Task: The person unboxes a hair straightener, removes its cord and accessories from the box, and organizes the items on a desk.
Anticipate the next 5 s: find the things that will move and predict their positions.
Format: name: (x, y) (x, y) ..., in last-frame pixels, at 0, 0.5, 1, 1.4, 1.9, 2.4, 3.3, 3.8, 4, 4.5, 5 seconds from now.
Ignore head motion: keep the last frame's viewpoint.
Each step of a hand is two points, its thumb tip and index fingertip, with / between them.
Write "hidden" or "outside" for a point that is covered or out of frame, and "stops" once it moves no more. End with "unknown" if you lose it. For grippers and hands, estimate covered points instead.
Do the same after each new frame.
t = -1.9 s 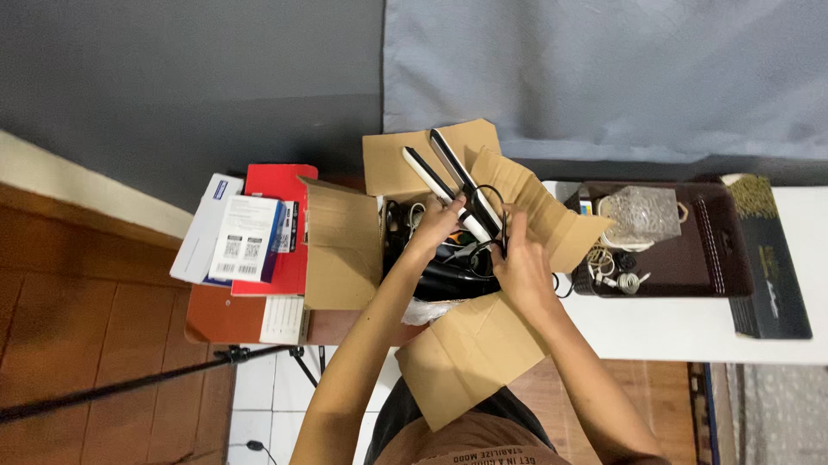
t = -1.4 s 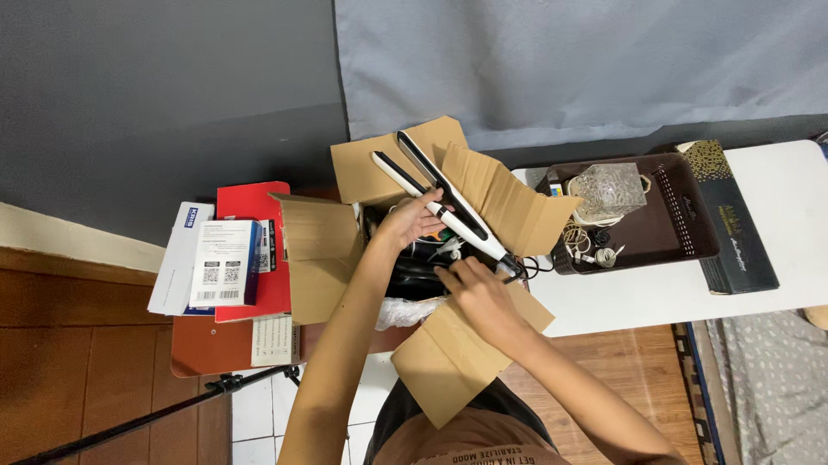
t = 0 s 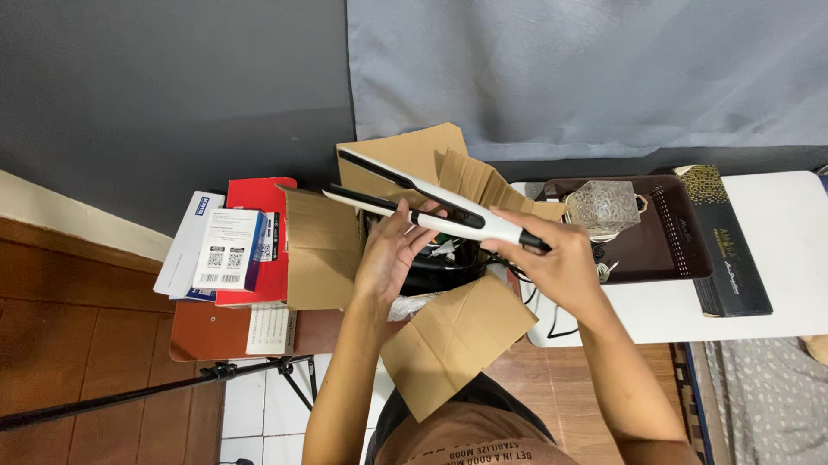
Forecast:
white and black hair straightener: (433, 209) (441, 210) (425, 208) (395, 205) (364, 202) (339, 213) (247, 229) (221, 239) (230, 239) (250, 245) (203, 238)
black power cord: (543, 304) (534, 283) (527, 280) (505, 261) (483, 261) (516, 278) (509, 229) (547, 224) (533, 224) (503, 236) (507, 259)
left hand: (400, 203)/(423, 203) (411, 243)/(438, 245) (446, 229)/(421, 205) (410, 214)/(408, 197) (360, 204)/(384, 189) (392, 212)/(354, 189) (257, 212)/(251, 202) (237, 224)/(229, 215) (254, 223)/(246, 214) (271, 223)/(264, 216) (204, 218)/(203, 207)
right hand: (487, 243)/(494, 207) (471, 191)/(472, 183) (417, 181)/(423, 177) (453, 175)/(439, 169) (444, 245)/(443, 256) (438, 272)/(438, 261) (586, 244)/(575, 263) (658, 195)/(631, 221) (617, 194)/(597, 217) (509, 223)/(521, 210) (509, 253)/(512, 241)

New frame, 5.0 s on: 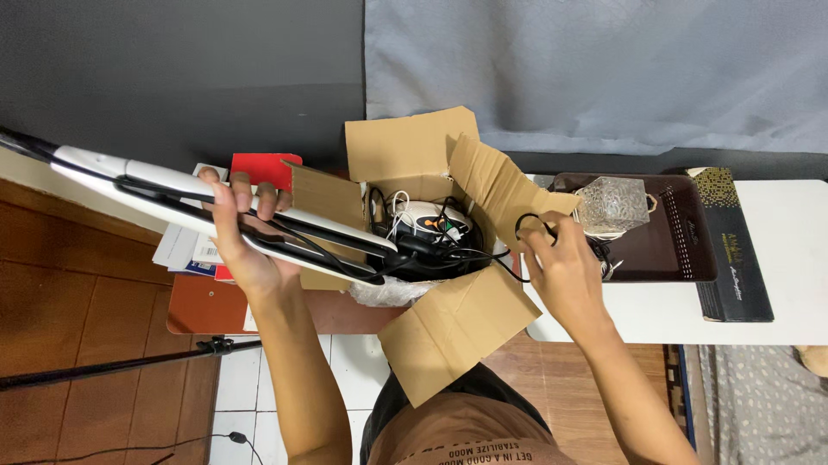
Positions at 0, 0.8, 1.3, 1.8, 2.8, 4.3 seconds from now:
white and black hair straightener: (213, 212) (196, 182) (288, 194) (341, 208) (390, 222) (350, 194)
black power cord: (517, 252) (450, 232) (447, 231) (444, 233) (423, 222) (424, 222)
left hand: (216, 191)/(215, 180) (200, 153)/(196, 148) (315, 182)/(302, 168) (371, 196)/(364, 188) (417, 224)/(419, 217) (370, 185)/(355, 172)
right hand: (522, 245)/(526, 233) (465, 248)/(454, 238) (472, 232)/(463, 223) (474, 228)/(463, 219) (433, 206)/(422, 198) (405, 260)/(418, 262)

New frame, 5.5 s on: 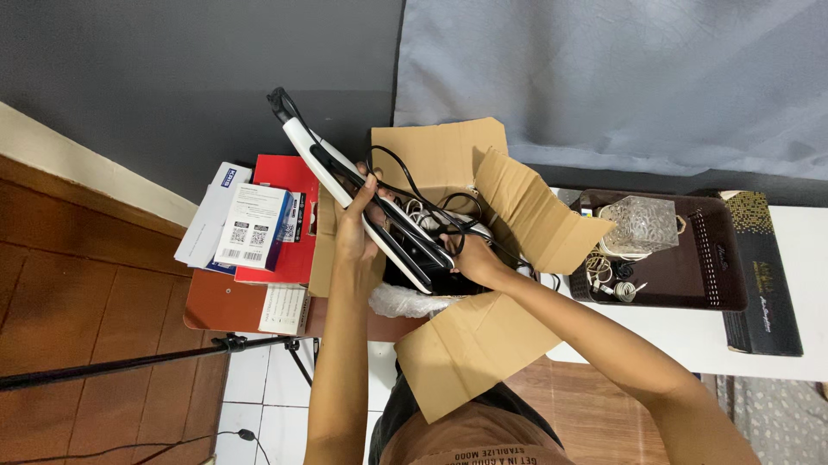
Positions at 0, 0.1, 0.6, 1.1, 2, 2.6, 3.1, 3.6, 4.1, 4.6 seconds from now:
white and black hair straightener: (361, 199) (361, 198) (360, 194) (345, 185) (282, 180) (297, 190) (320, 200) (328, 200) (302, 208) (302, 229)
black power cord: (440, 214) (440, 214) (452, 188) (442, 191) (477, 195) (480, 169) (492, 200) (531, 226) (489, 295) (478, 308)
left hand: (372, 181)/(362, 171) (370, 180)/(361, 169) (367, 174)/(362, 166) (349, 165)/(353, 159) (282, 159)/(282, 149) (307, 174)/(303, 161) (329, 184)/(326, 170) (351, 193)/(346, 175) (312, 202)/(307, 172) (305, 228)/(309, 203)
right hand: (443, 241)/(451, 257) (447, 239)/(456, 256) (469, 196)/(474, 219) (467, 203)/(476, 224) (534, 215)/(533, 233) (550, 182)/(526, 149) (574, 191)/(539, 184) (725, 195)/(699, 206) (534, 364)/(530, 350) (490, 304)/(499, 307)

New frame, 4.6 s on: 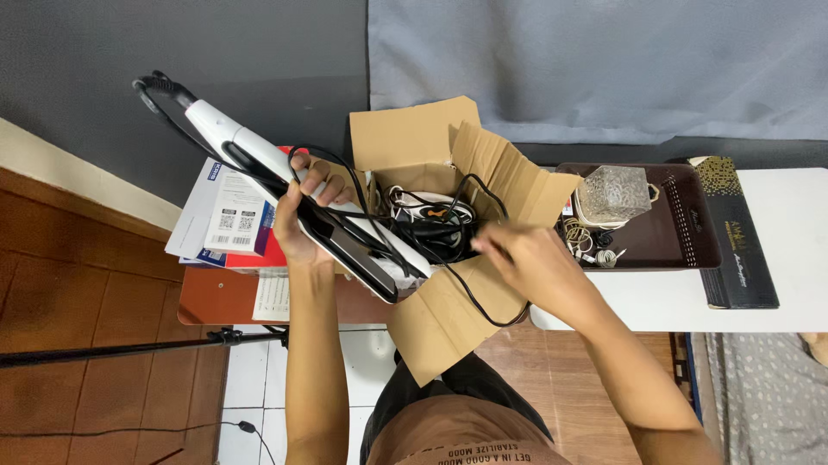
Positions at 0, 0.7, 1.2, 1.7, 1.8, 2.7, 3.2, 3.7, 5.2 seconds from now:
white and black hair straightener: (291, 191) (225, 232) (277, 267) (399, 269) (409, 273) (435, 258) (395, 246) (373, 238) (296, 243)
black power cord: (466, 265) (446, 247) (483, 198) (473, 231) (480, 233) (505, 233) (446, 242) (471, 228) (499, 225)
left hand: (294, 189)/(296, 167) (221, 239)/(228, 225) (298, 267)/(298, 247) (427, 270)/(431, 257) (440, 275)/(437, 264) (461, 270)/(457, 267) (410, 234)/(419, 226) (389, 228)/(402, 219) (298, 218)/(302, 218)
right hand: (477, 258)/(486, 263) (470, 232)/(460, 223) (520, 171)/(522, 173) (496, 197)/(502, 195) (493, 195)/(500, 192) (526, 175)/(544, 173) (460, 219)/(462, 209) (517, 237)/(527, 226) (649, 244)/(658, 267)

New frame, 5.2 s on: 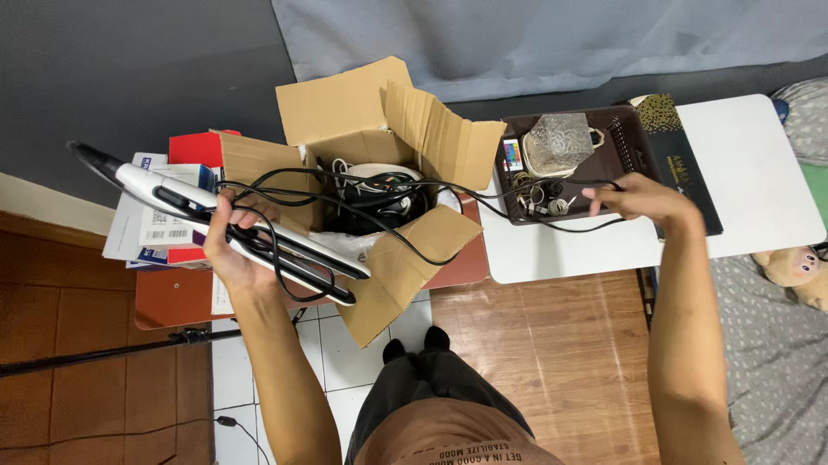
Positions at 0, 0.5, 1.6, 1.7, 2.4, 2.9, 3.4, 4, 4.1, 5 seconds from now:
white and black hair straightener: (222, 226) (184, 244) (170, 249) (170, 250) (199, 251) (165, 258) (154, 284) (141, 290) (147, 290) (160, 286)
black power cord: (446, 194) (398, 154) (362, 186) (364, 186) (399, 215) (402, 170) (377, 152) (399, 171) (398, 179) (413, 225)
left hand: (220, 200)/(226, 200) (196, 235)/(204, 231) (182, 252)/(194, 242) (181, 252)/(190, 243) (226, 256)/(231, 241) (189, 273)/(199, 264) (163, 283)/(172, 273) (143, 291)/(154, 280) (152, 291)/(160, 279) (176, 286)/(182, 274)
right hand: (587, 194)/(598, 215) (726, 19)/(717, 79) (390, 117)/(401, 148) (398, 148)/(407, 175) (470, 247)/(457, 256) (524, 123)/(519, 139) (547, 60)/(570, 50) (657, 73)/(654, 80) (663, 77)/(657, 84) (425, 209)/(420, 208)

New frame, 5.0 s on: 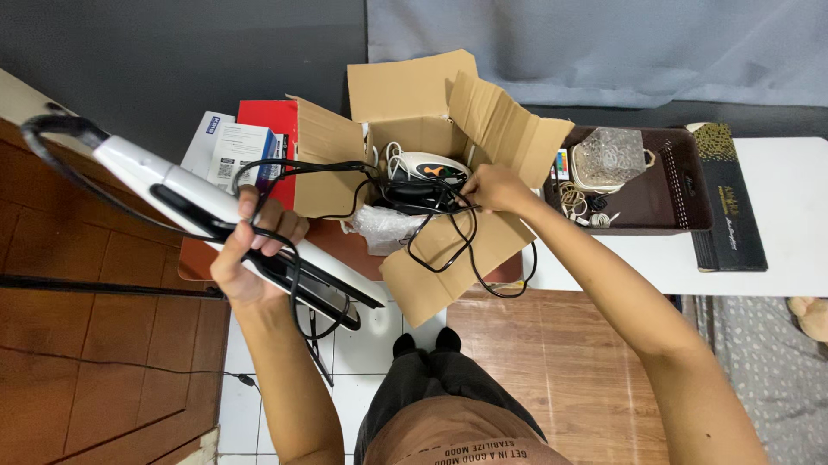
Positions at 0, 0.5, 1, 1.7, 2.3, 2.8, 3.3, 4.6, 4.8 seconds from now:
white and black hair straightener: (226, 227) (254, 227) (276, 215) (309, 199) (329, 228) (364, 258) (378, 288) (371, 304) (368, 306)
black power cord: (453, 213) (442, 217) (443, 199) (494, 191) (460, 274) (451, 279) (454, 290) (444, 286) (454, 274)
left hand: (241, 229)/(246, 220) (272, 227)/(274, 211) (292, 207)/(295, 195) (317, 194)/(323, 179) (350, 240)/(355, 207) (381, 269)/(387, 236) (399, 302)/(408, 262) (393, 348)/(408, 284) (391, 340)/(399, 282)
right hand: (468, 198)/(462, 197) (449, 212)/(444, 214) (460, 181)/(466, 185) (613, 126)/(638, 165) (538, 345)/(536, 344) (457, 324)/(465, 332) (448, 335)/(451, 332) (489, 299)/(473, 308) (507, 272)/(493, 279)

